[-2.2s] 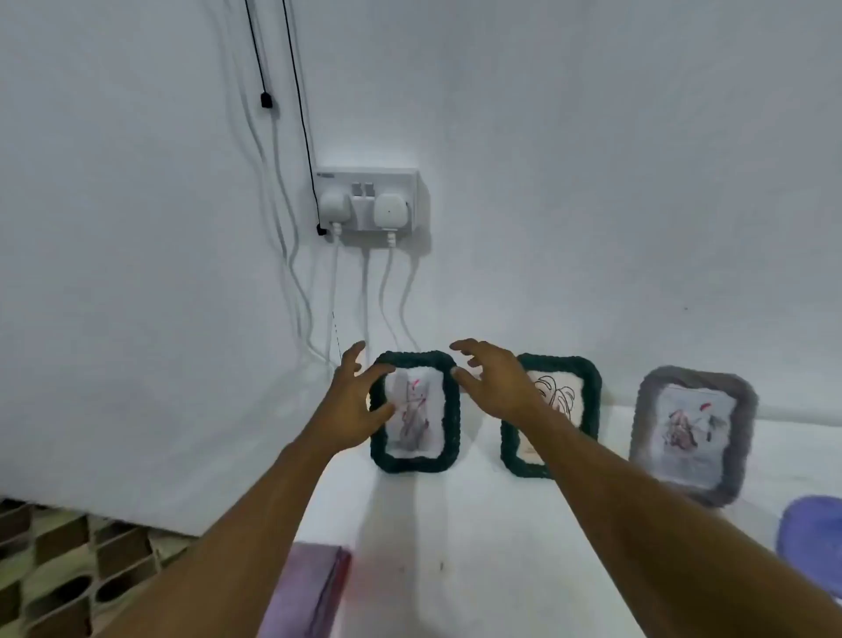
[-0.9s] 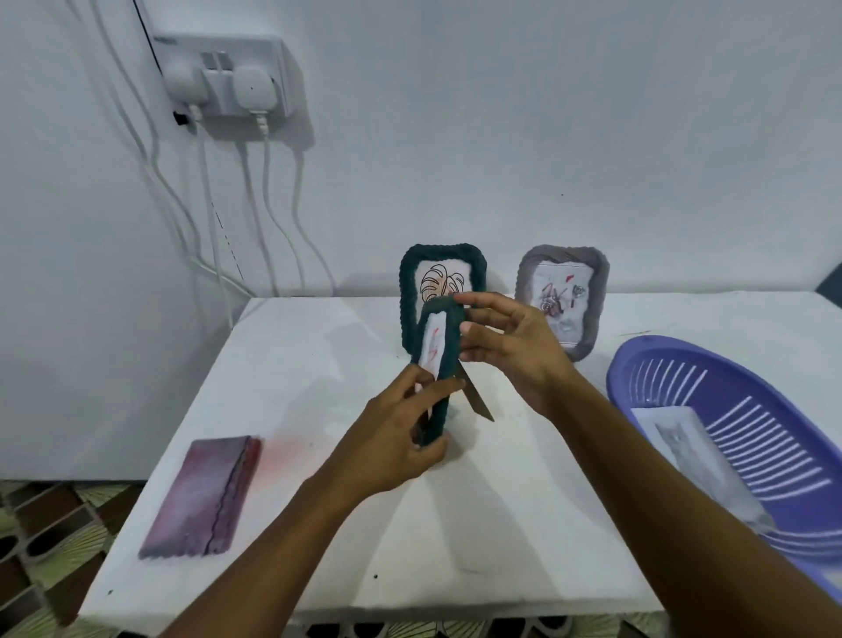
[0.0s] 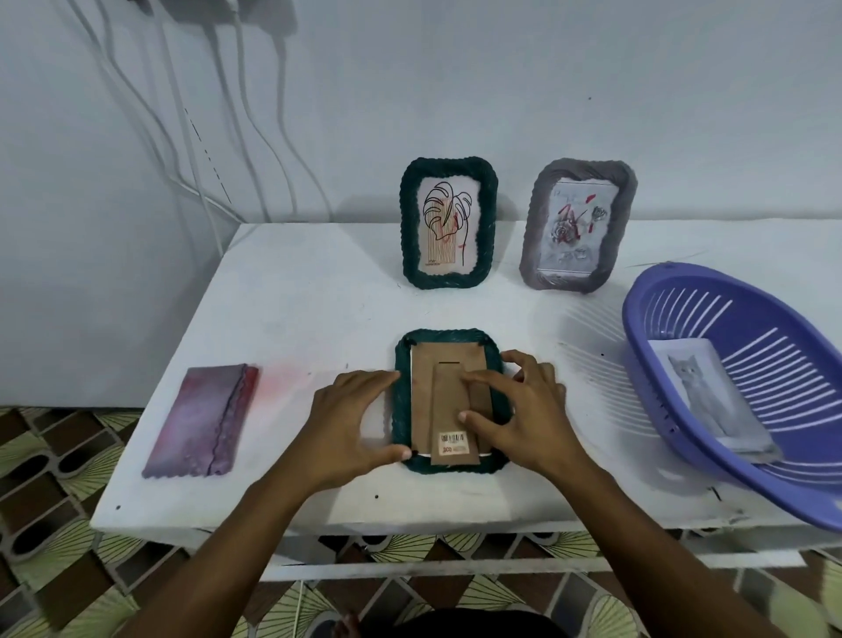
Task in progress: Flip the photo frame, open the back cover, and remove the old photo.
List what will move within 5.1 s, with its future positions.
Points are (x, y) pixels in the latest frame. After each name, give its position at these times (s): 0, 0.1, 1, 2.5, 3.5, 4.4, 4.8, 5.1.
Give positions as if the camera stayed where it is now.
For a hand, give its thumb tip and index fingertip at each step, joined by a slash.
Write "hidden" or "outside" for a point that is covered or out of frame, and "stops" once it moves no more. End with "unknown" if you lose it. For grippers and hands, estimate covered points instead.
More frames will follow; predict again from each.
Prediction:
brown cardboard back cover: (449, 401) (449, 401) (448, 398) (448, 398) (449, 389) (339, 391) (332, 395) (332, 395)
left hand: (414, 453)/(399, 369) (414, 430)/(399, 360) (411, 338)/(412, 310) (419, 468)/(416, 450) (474, 409)/(449, 358) (386, 388)/(370, 363) (431, 390)/(407, 363) (417, 386)/(404, 350)
right hand: (465, 413)/(467, 375) (473, 395)/(476, 357) (478, 338)/(482, 316) (492, 472)/(489, 453) (501, 388)/(494, 374) stops

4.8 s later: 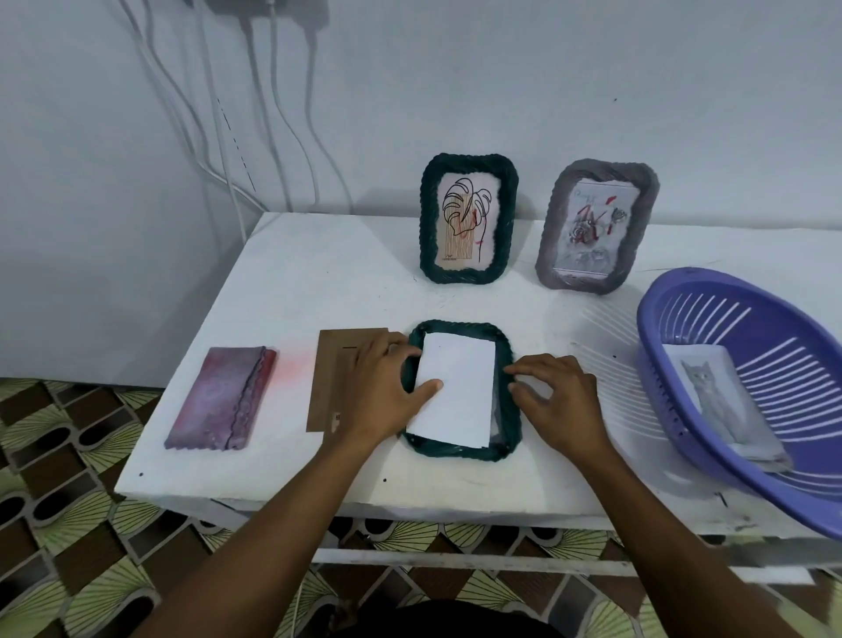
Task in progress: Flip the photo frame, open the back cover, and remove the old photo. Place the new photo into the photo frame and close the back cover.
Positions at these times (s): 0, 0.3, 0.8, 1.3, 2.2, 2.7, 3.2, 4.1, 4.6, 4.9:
old photo with white back: (453, 389) (446, 384) (521, 367) (627, 396) (608, 394) stops
gray cat photo: (721, 403) (721, 403) (721, 403) (721, 403) (728, 407) (743, 403) (725, 298) (468, 384) stops
left hand: (442, 381)/(420, 353) (428, 376)/(418, 341) (492, 353)/(496, 328) (596, 389)/(594, 354) (658, 360)/(643, 319) (657, 361)/(644, 320) (574, 302)/(563, 264) (438, 374)/(430, 335) (437, 372)/(428, 340) (403, 370)/(382, 337)
right hand: (513, 386)/(506, 371) (512, 387)/(505, 370) (628, 351)/(627, 321) (652, 333)/(647, 311) (640, 377)/(656, 348) (665, 362)/(679, 338) (656, 267)/(661, 229) (487, 375)/(492, 353) (487, 373)/(492, 346) (487, 372)/(492, 345)

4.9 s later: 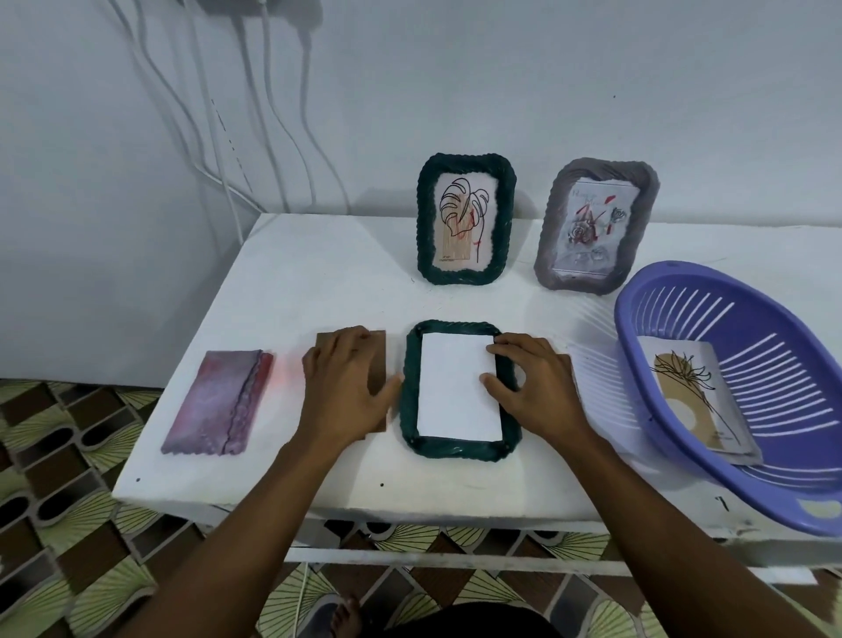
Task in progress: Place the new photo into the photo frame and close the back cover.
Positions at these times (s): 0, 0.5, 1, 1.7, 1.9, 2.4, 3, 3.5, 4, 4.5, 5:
brown cardboard back cover: (351, 379) (354, 377) (443, 367) (461, 378) (462, 382) (459, 388) (448, 384) stops
left hand: (400, 374)/(379, 340) (373, 387)/(332, 340) (462, 378)/(439, 327) (433, 375)/(433, 338) (435, 379)/(434, 342) (437, 384)/(427, 358) (423, 379)/(416, 351) (414, 334)/(414, 321) (415, 334)/(419, 323) (410, 436)/(416, 395) (413, 432)/(415, 403)
right hand: (485, 375)/(491, 348) (482, 376)/(488, 348) (502, 356)/(502, 334) (497, 354)/(496, 337) (498, 355)/(495, 339) (493, 371)/(491, 358) (478, 364)/(477, 352) (477, 337)/(480, 323) (477, 337)/(477, 326) (487, 434)/(480, 404) (479, 436)/(480, 407)

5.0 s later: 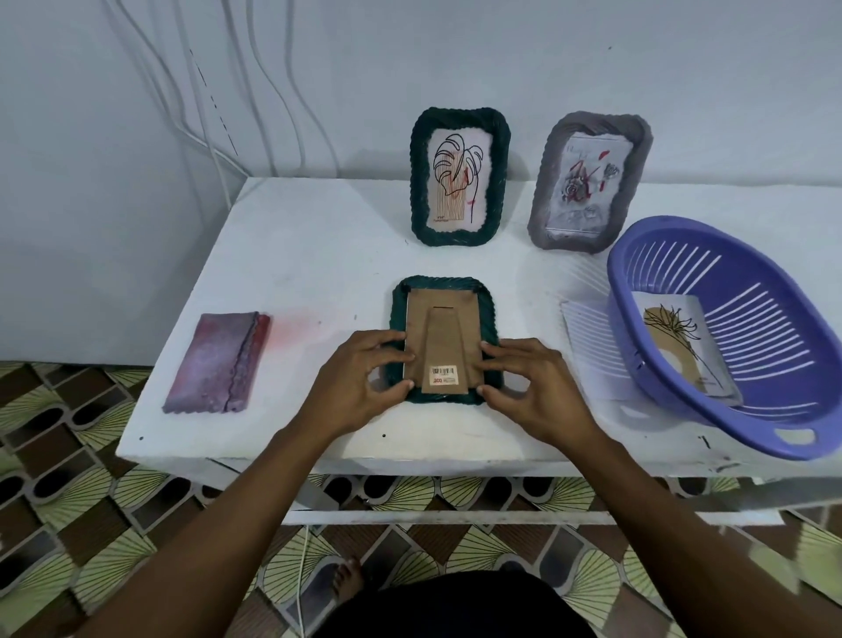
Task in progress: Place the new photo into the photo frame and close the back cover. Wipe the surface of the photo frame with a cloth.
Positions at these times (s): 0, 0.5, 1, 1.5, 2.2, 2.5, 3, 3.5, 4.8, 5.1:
green woven photo frame: (443, 339) (408, 337) (412, 333) (365, 308) (430, 333) (438, 344) (434, 347) (427, 347) (441, 339) (443, 340)
brown cardboard back cover: (443, 341) (411, 337) (408, 335) (366, 310) hidden hidden hidden hidden hidden hidden
gray cat photo: hidden hidden hidden hidden (434, 329) (440, 340) stops
folded purple-pink cloth: (217, 362) (217, 362) (217, 362) (217, 362) (217, 362) (217, 362) (217, 362) (235, 346) (428, 351) (435, 307)
left hand: (413, 384)/(413, 359) (378, 365)/(380, 344) (479, 369)/(470, 332) (405, 313)/(399, 279) (392, 337)/(399, 302) (403, 352)/(397, 321) (373, 346)/(367, 317) (249, 345)/(254, 319) (428, 368)/(450, 352) (436, 318)/(443, 304)
right hand: (477, 388)/(477, 362) (447, 376)/(446, 349) (502, 350)/(504, 323) (453, 336)/(446, 310) (474, 332)/(476, 305) (478, 343)/(479, 319) (478, 343)/(479, 322) stops

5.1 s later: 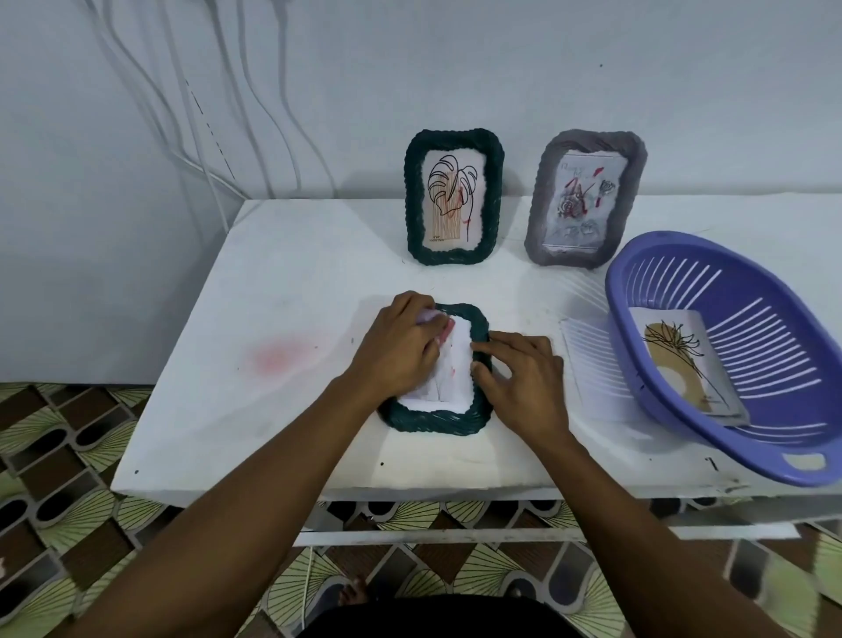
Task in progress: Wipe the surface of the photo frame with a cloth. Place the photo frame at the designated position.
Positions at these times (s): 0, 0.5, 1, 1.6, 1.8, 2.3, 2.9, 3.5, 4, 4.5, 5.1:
green woven photo frame: (438, 368) (439, 368) (436, 367) (437, 368) (437, 367) (426, 337) (346, 226) (316, 200) stops
gray cat photo: (442, 367) (442, 367) (442, 367) (442, 367) (442, 367) (426, 334) (349, 228) (318, 203) stops
folded purple-pink cloth: (432, 329) (436, 351) (376, 342) (271, 366) (263, 378) stops
green woven frame with leaf drawing: (453, 197) (453, 197) (453, 197) (453, 197) (453, 197) (453, 197) (453, 197) (453, 197) (453, 197) (453, 199) (454, 263)
left hand: (433, 341)/(440, 325) (435, 363)/(452, 346) (381, 349)/(395, 325) (318, 375)/(296, 334) (385, 373)/(370, 327) (393, 332)/(390, 293) (315, 243)/(326, 201) (288, 231)/(302, 181) (290, 202)/(280, 156) (424, 245)/(433, 206) (428, 304)/(417, 245)
right hand: (478, 365)/(476, 346) (478, 364)/(475, 344) (476, 363)/(475, 345) (476, 366)/(476, 346) (474, 365)/(475, 344) (471, 330)/(469, 299) (391, 226)/(388, 195) (356, 207)/(342, 173) (374, 183)/(369, 153) (482, 196)/(485, 162) (506, 209)/(503, 182)

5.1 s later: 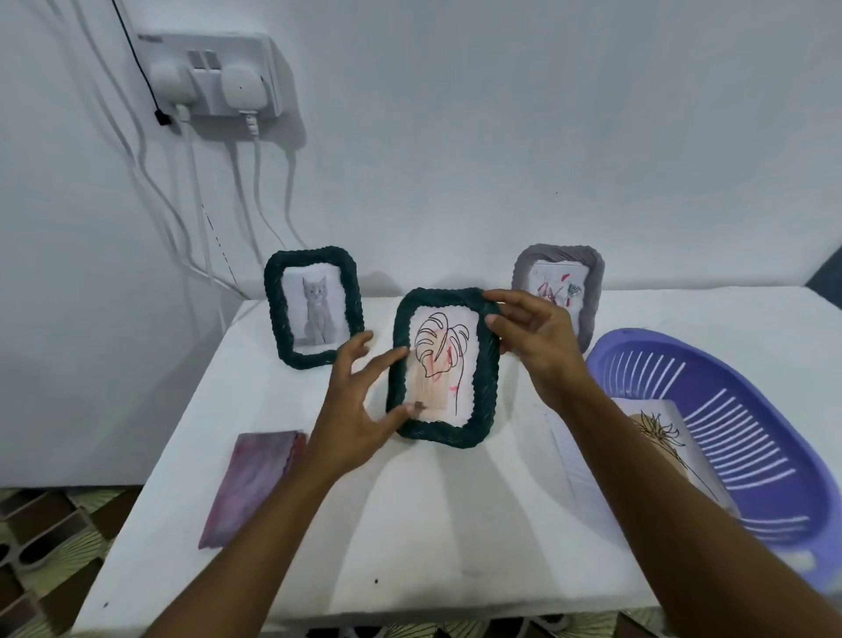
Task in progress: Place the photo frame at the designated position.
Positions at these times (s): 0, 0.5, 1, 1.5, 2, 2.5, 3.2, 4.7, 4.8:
green woven frame with leaf drawing: (443, 367) (441, 393) (450, 418) (450, 471) stops
left hand: (420, 406)/(409, 352) (463, 474)/(467, 412) (428, 478)/(410, 408) (420, 528)/(408, 449) (408, 422)/(408, 392) (413, 408)/(414, 385) (411, 419)/(410, 397) (457, 482)/(437, 437) (475, 489)/(448, 434)
right hand: (487, 319)/(483, 296) (463, 337)/(461, 314) (467, 435)/(465, 400) (466, 484)/(463, 445) (489, 419)/(482, 395) (478, 408)/(477, 389) (485, 416)/(479, 399) (498, 458)/(489, 443) (495, 458)/(486, 441)

